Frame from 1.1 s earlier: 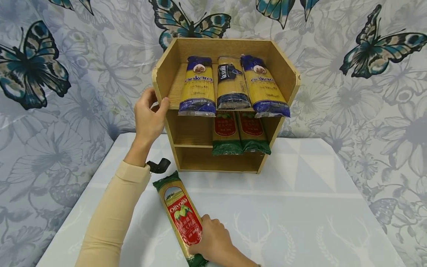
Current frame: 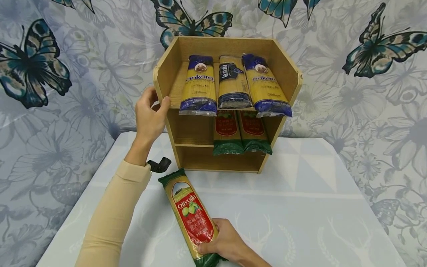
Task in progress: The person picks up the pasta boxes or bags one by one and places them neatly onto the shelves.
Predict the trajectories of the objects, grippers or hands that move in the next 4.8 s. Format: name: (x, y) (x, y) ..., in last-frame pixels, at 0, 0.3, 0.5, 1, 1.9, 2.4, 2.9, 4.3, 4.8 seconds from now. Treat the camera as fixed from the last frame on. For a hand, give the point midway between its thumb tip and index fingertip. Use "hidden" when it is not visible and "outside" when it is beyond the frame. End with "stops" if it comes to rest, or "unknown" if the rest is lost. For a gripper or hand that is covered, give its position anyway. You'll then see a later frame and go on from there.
green and gold Olivoila spaghetti bag: (192, 218) (193, 213) (195, 208) (201, 195) (198, 168) (198, 153) (195, 149) (195, 137) (195, 136)
right hand: (197, 243) (199, 240) (199, 234) (203, 218) (196, 189) (194, 170) (199, 171) (202, 179) (184, 184)

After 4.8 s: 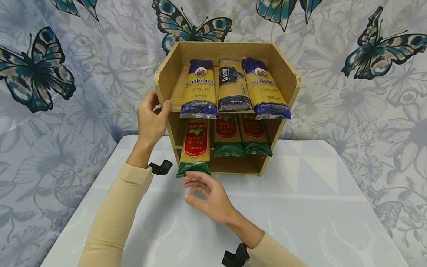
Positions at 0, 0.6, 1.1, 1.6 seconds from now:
green and gold Olivoila spaghetti bag: (195, 139) (198, 129) (198, 126) (197, 125)
right hand: (185, 186) (187, 169) (188, 162) (188, 163)

